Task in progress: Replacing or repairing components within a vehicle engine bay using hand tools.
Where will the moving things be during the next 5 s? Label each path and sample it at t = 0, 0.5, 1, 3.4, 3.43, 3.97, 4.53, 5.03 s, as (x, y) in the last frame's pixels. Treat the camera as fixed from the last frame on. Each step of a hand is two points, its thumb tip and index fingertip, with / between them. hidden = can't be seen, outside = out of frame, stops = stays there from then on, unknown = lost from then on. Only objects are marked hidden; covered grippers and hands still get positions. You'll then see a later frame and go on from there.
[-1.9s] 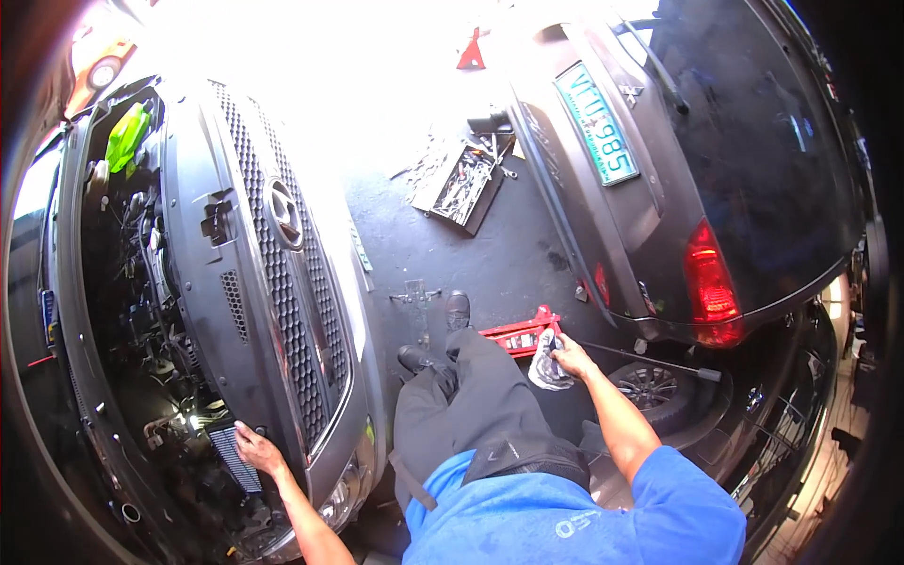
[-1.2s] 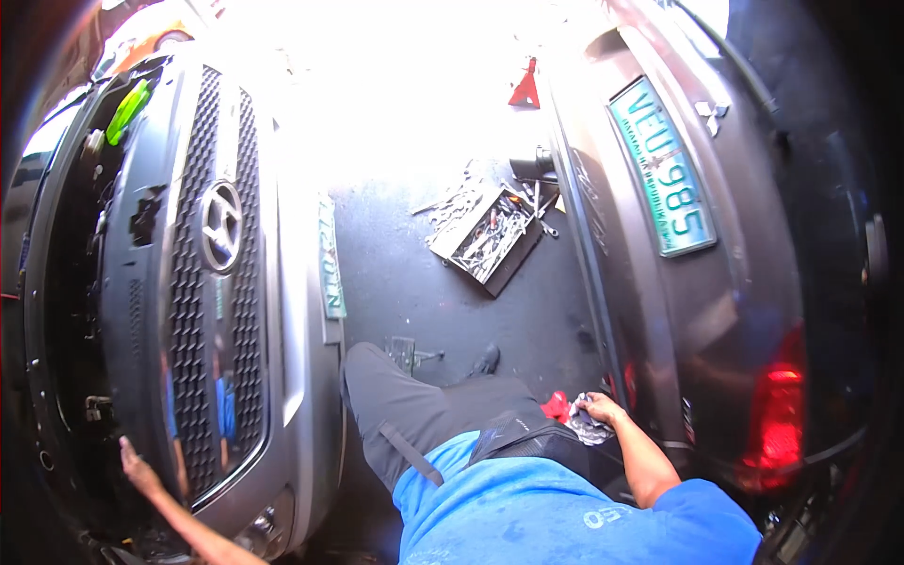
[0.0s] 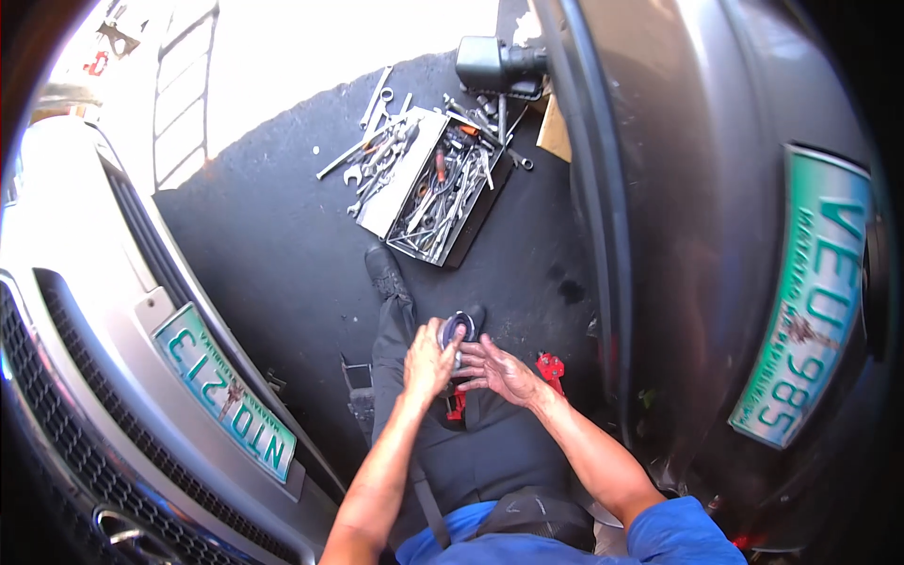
dirty gray-white rag: (455, 335) (376, 214) (353, 228) (420, 199) (421, 196) (449, 187) (372, 189) (410, 194)
left hand: (464, 331)/(445, 326) (381, 222)/(361, 210) (370, 233)/(345, 216) (449, 224)/(422, 189) (447, 225)/(424, 191) (455, 214)/(453, 192) (377, 187)/(383, 187) (399, 180)/(409, 188)
right hand: (488, 334)/(456, 344) (471, 242)/(471, 242) (449, 189)/(449, 185) (409, 186)/(395, 176) (412, 177)/(397, 172) (443, 164)/(424, 164) (446, 208)/(400, 217) (469, 209)/(415, 212)

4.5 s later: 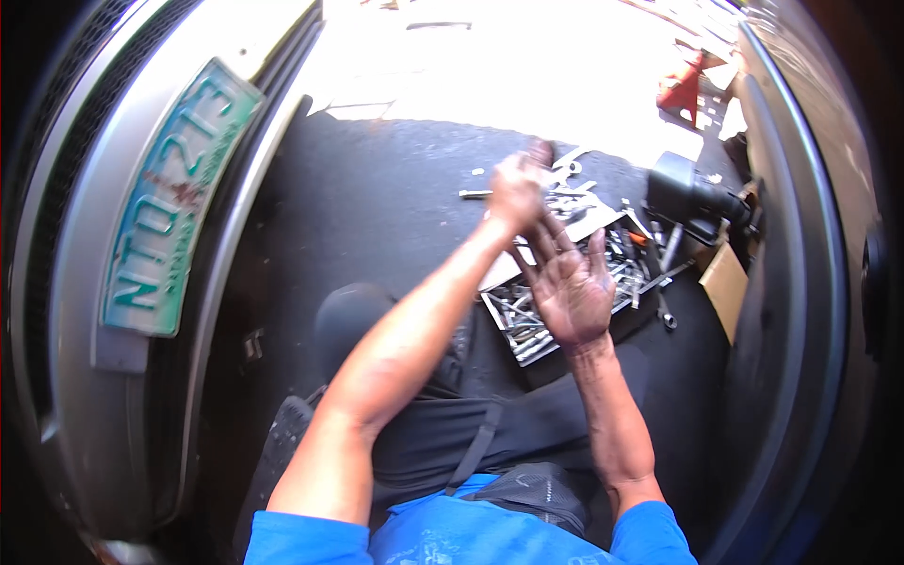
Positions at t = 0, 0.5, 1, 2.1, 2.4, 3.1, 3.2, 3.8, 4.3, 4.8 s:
dirty gray-white rag: (534, 164) (567, 211) (576, 238) (566, 218) (598, 213) (624, 231) (626, 231) (653, 256) hidden hidden
left hand: (542, 159)/(545, 176) (568, 178)/(568, 208) (591, 203)/(583, 207) (577, 206)/(572, 201) (601, 208)/(584, 218) (631, 243)/(600, 225) (632, 244)/(601, 227) (664, 276)/(637, 259) (636, 300)/(632, 310) (615, 317)/(601, 319)
right hand: (610, 232)/(548, 206) (639, 245)/(570, 212) (652, 263)/(586, 213) (603, 270)/(577, 233) (547, 337)/(519, 347) (369, 528)/(367, 505) (374, 527)/(372, 508) (432, 485)/(381, 535) (329, 519)/outside (314, 528)/outside

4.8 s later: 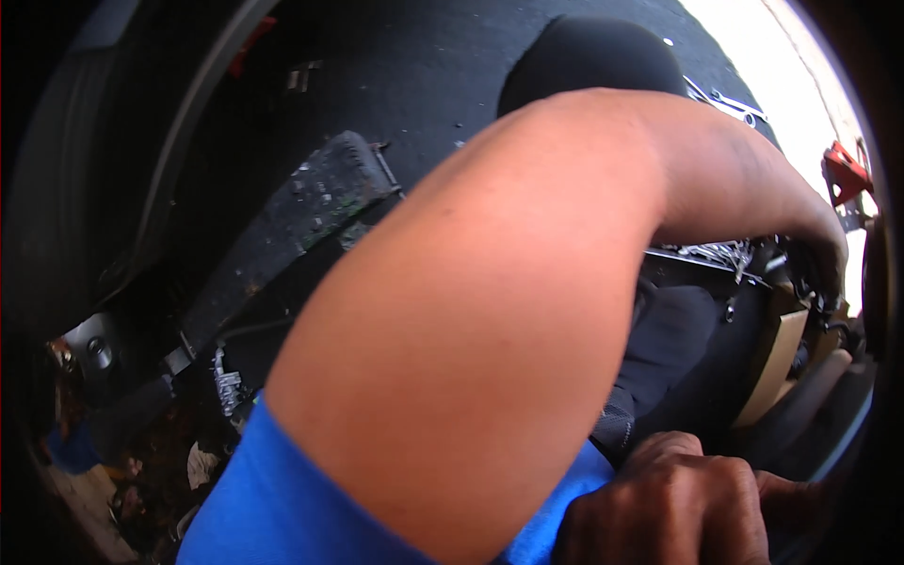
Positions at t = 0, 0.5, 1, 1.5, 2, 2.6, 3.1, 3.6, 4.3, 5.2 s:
dirty gray-white rag: hidden hidden hidden (808, 151) (765, 182) (780, 53) (754, 66) (754, 87) (756, 83) (802, 153)
large open-end wrench: hidden hidden hidden hidden hidden hidden (661, 239) (658, 227) (743, 257) (827, 172)
left hand: (781, 297)/(756, 281) (841, 319)/(823, 290) unknown
right hand: (378, 470)/outside (659, 489)/outside (762, 264)/(743, 238) (613, 349)/(565, 335) (607, 420)/(519, 362) (726, 258)/(724, 256) (683, 241)/(681, 240) (677, 204)/(678, 209) (765, 264)/(750, 261) (838, 262)/(828, 245)

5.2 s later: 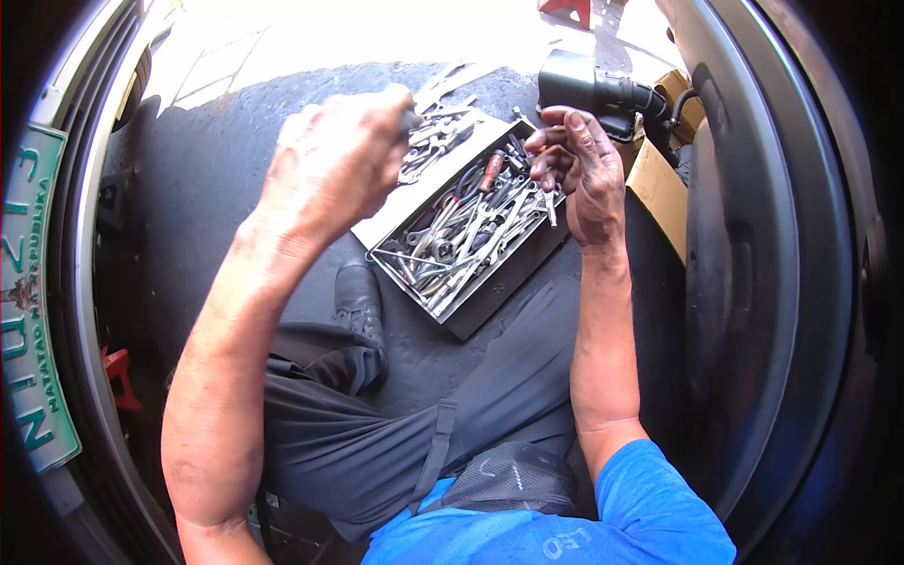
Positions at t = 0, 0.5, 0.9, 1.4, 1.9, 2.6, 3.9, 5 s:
dirty gray-white rag: (407, 124) (269, 104) (269, 123) (272, 126) (275, 130) (280, 140) (268, 145) (322, 176)
large open-end wrench: (449, 88) (198, 18) (221, 15) (231, 15) (248, 23) (246, 39) (209, 73) (291, 80)
dark breaker bar: hidden hidden hidden hidden hidden hidden (451, 281) (349, 169)
left hand: (390, 128)/(397, 107) (265, 40)/(258, 31) (270, 66)/(275, 48) (286, 46)/(270, 66) (311, 65)/(287, 81) (316, 80)/(286, 91) (277, 49)/(271, 103) (356, 82)/(354, 125)
right hand: (570, 120)/(548, 120) (468, 266)/(475, 263) (460, 280)/(464, 278) (457, 280)/(457, 273) (461, 288)/(464, 280) (458, 283)/(461, 280) (460, 272)/(478, 262) (365, 181)/(339, 233)

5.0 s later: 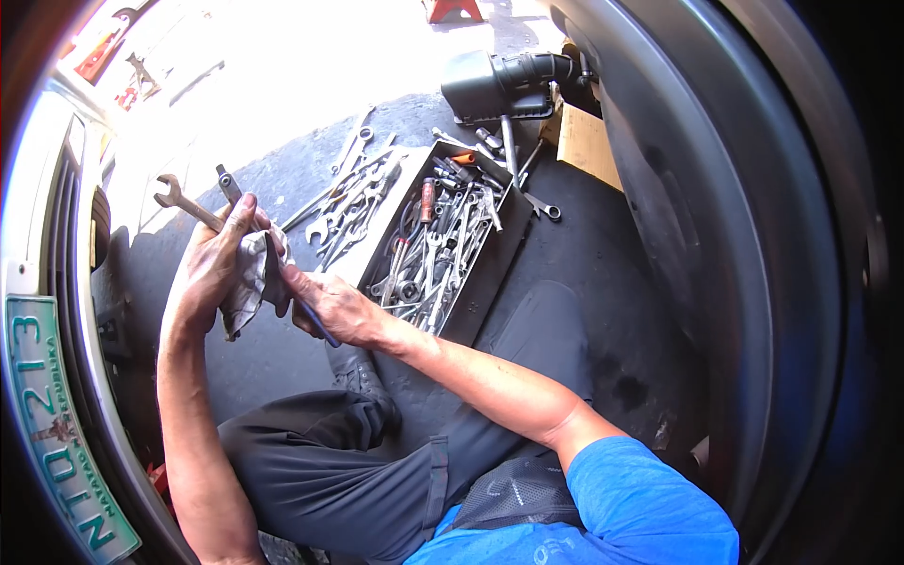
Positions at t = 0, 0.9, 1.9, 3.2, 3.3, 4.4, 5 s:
dirty gray-white rag: (254, 278) (245, 311) (254, 316) (252, 324) (247, 326) (246, 339) (257, 328)
large open-end wrench: (202, 213) (197, 260) (205, 273) (204, 280) (199, 284) (206, 293) (217, 270)
dark breaker bar: (275, 263) (256, 280) (262, 281) (260, 284) (254, 287) (249, 306) (260, 297)
left hand: (248, 195)/(265, 227) (237, 231)/(251, 267) (243, 244)/(258, 283) (248, 248)/(256, 280) (244, 251)/(253, 283) (243, 261)/(250, 302) (249, 251)/(262, 282)
right hand: (292, 268)/(294, 314) (455, 189)/(468, 175) (464, 181)/(475, 174) (475, 176)/(488, 166) (469, 179)/(479, 167) (476, 180)/(473, 176) (474, 178)/(479, 170)

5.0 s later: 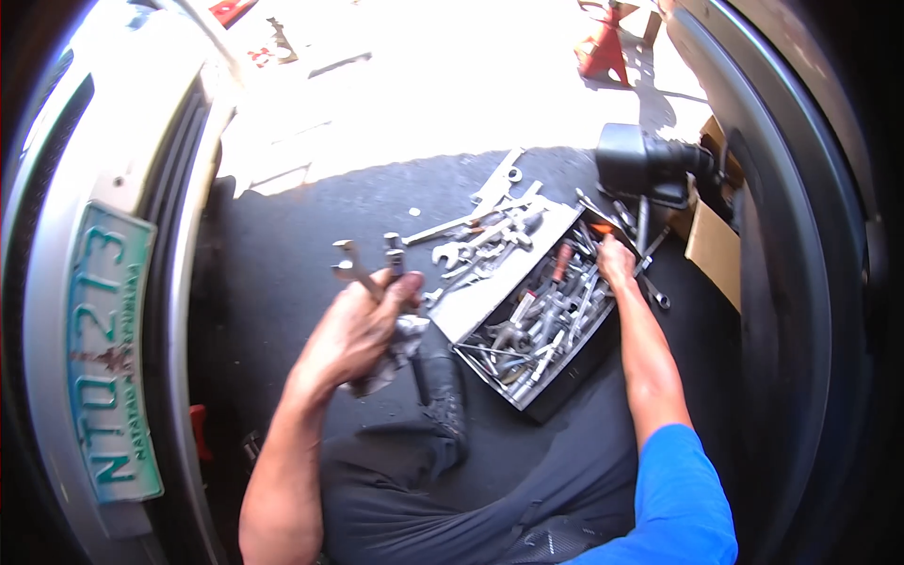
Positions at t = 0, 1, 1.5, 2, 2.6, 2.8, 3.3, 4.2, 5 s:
dirty gray-white rag: (395, 350) (441, 358) (399, 325) (393, 344) (394, 335) (406, 331) (437, 339) (417, 342) (410, 345)
large open-end wrench: (367, 281) (441, 270) (351, 243) (354, 246) (338, 245) (351, 234) (397, 232) (386, 227) (390, 215)
dark breaker bar: (407, 322) (438, 331) (385, 327) (388, 343) (373, 349) (387, 342) (421, 337) (408, 325) (404, 317)
chrome socket: (607, 240) (518, 254) (441, 258) (423, 262) (406, 246) (427, 237) (475, 240) (470, 232) (473, 224)
slim silver wrenches: hidden hidden hidden hidden hidden (603, 293) (603, 293) (631, 263) (540, 299)
left hand: (412, 276)/(410, 307) (498, 278)/(454, 323) (413, 242)/(413, 294) (397, 248)/(394, 296) (404, 247)/(373, 304) (425, 240)/(384, 301) (494, 246)/(433, 300) (485, 246)/(416, 305) (496, 242)/(442, 293)
right hand: (597, 249)/(603, 242) (526, 242)/(511, 244) (451, 294)/(442, 234) (431, 287)/(430, 217) (628, 244)/(623, 238) (612, 274)/(621, 280) (558, 296)/(590, 271) (646, 240)/(629, 242) (562, 263)/(541, 267)

